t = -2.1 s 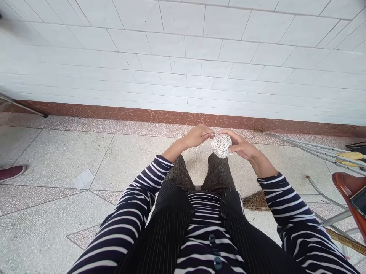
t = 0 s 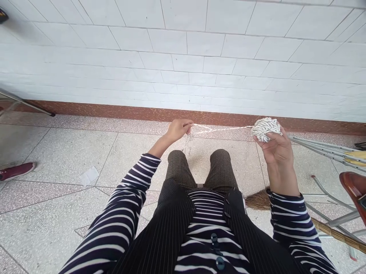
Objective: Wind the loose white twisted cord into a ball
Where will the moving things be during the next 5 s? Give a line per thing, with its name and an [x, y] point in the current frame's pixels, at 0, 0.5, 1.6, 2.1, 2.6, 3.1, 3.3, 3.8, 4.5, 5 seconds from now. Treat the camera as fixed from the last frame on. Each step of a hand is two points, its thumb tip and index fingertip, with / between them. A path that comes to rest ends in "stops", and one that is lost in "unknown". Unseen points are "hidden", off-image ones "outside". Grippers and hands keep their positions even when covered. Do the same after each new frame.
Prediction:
ball of white twisted cord: [266, 129] [259, 129] [232, 142] [233, 149] [241, 148] [239, 145] [242, 143] [245, 143] [224, 149] [230, 148]
left hand: [192, 120]/[192, 124] [198, 113]/[198, 118] [211, 122]/[214, 126] [222, 133]/[223, 129] [222, 137]/[220, 128] [213, 134]/[218, 131] [215, 138]/[219, 137] [212, 131]/[210, 138] [216, 144]/[218, 138] [211, 136]/[212, 137]
right hand: [265, 132]/[274, 121] [258, 136]/[264, 118] [236, 148]/[229, 132] [239, 154]/[228, 137] [246, 150]/[238, 136] [245, 150]/[237, 133] [247, 148]/[240, 132] [247, 149]/[241, 134] [223, 159]/[224, 141] [231, 154]/[232, 139]

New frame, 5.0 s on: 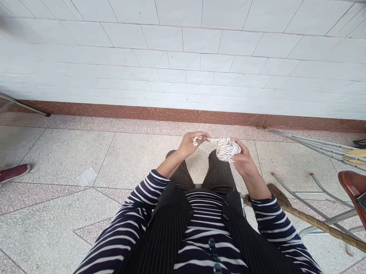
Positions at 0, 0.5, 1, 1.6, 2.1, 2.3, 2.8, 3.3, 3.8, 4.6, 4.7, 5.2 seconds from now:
ball of white twisted cord: [228, 149] [249, 141] [286, 132] [329, 96] [343, 96] [350, 101] [337, 98] [250, 110] [238, 110] [257, 113] [261, 111] [253, 107]
left hand: [208, 137]/[209, 138] [195, 124]/[194, 119] [193, 126]/[195, 123] [200, 133]/[206, 144] [180, 116]/[179, 121] [160, 106]/[161, 111] [130, 92]/[133, 95] [169, 123]/[168, 123] [211, 126]/[213, 128] [193, 111]/[194, 122] [185, 108]/[187, 118] [193, 133]/[193, 137]
right hand: [228, 156]/[229, 140] [253, 146]/[256, 129] [290, 139]/[295, 120] [340, 106]/[330, 88] [352, 101]/[345, 98] [365, 113]/outside [343, 116]/[352, 97] [257, 112]/[251, 97] [245, 117]/[237, 97] [262, 119]/[260, 99] [266, 118]/[266, 99] [259, 113]/[253, 90]

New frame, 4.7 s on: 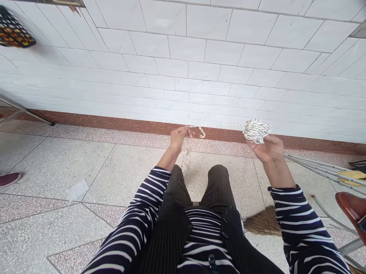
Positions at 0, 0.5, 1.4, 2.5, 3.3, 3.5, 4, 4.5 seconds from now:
ball of white twisted cord: [257, 131] [250, 127] [253, 121] [240, 125] [269, 115] [289, 107] [305, 99] [251, 109]
left hand: [189, 125]/[190, 134] [194, 148]/[194, 152] [195, 145]/[198, 152] [226, 133]/[228, 139] [206, 151]/[203, 158] [201, 151]/[199, 157] [195, 149]/[200, 147] [201, 150]/[203, 142]
right hand: [261, 137]/[260, 120] [254, 133]/[248, 113] [254, 126]/[247, 109] [245, 126]/[238, 118] [278, 119]/[279, 101] [298, 113]/[299, 105] [315, 108]/[315, 104] [256, 113]/[256, 100]

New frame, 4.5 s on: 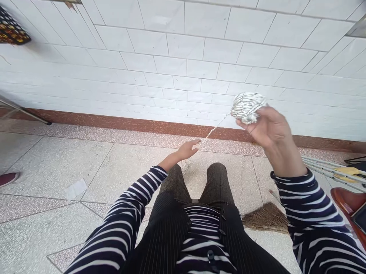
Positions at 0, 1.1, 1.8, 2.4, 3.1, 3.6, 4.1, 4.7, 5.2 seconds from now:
ball of white twisted cord: [249, 107] [242, 124] [226, 121] [251, 108] [237, 112] [248, 107] [238, 112] [229, 117] [230, 117]
left hand: [199, 148]/[202, 141] [199, 150]/[198, 157] [223, 132]/[223, 135] [207, 148]/[203, 156] [213, 139]/[212, 145] [213, 138]/[215, 142] [218, 150]/[217, 154] [220, 139]/[221, 145] [215, 155]/[214, 160]
right hand: [252, 110]/[253, 98] [248, 123]/[243, 114] [229, 121]/[231, 113] [257, 109]/[253, 99] [241, 111]/[241, 108] [247, 112]/[252, 99] [230, 124]/[244, 99] [222, 124]/[233, 105] [227, 124]/[230, 110]

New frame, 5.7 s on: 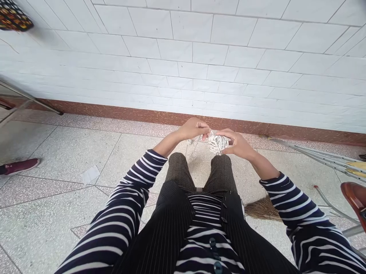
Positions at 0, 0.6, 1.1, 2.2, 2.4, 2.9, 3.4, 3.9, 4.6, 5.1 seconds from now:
ball of white twisted cord: [218, 142] [234, 138] [240, 138] [235, 138] [250, 129] [284, 119] [337, 104] [265, 108] [270, 97] [235, 110]
left hand: [213, 131]/[207, 139] [217, 141]/[216, 145] [212, 143]/[213, 149] [229, 143]/[226, 150] [220, 141]/[216, 148] [189, 124]/[190, 126] [205, 119]/[208, 122] [192, 130]/[195, 126] [206, 140]/[205, 147] [226, 127]/[227, 120]
right hand: [219, 152]/[214, 135] [238, 145]/[237, 125] [241, 144]/[242, 131] [240, 142]/[243, 130] [253, 133]/[255, 124] [293, 124]/[288, 110] [352, 114]/[358, 81] [272, 110]/[271, 94] [275, 100]/[279, 90] [237, 113]/[238, 100]

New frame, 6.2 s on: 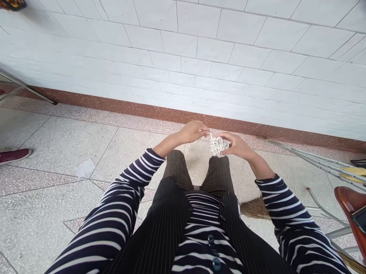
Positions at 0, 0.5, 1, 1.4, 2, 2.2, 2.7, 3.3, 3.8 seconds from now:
ball of white twisted cord: [218, 145] [250, 129] [246, 110] [223, 144] [229, 122] [232, 121] [241, 106] [225, 112] [234, 107]
left hand: [211, 134]/[207, 140] [211, 134]/[211, 138] [217, 144]/[213, 151] [220, 134]/[218, 139] [216, 117]/[219, 121] [214, 118]/[216, 123] [206, 122]/[212, 123] [211, 121]/[216, 115] [207, 129]/[207, 132]
right hand: [219, 152]/[217, 137] [255, 139]/[246, 116] unknown

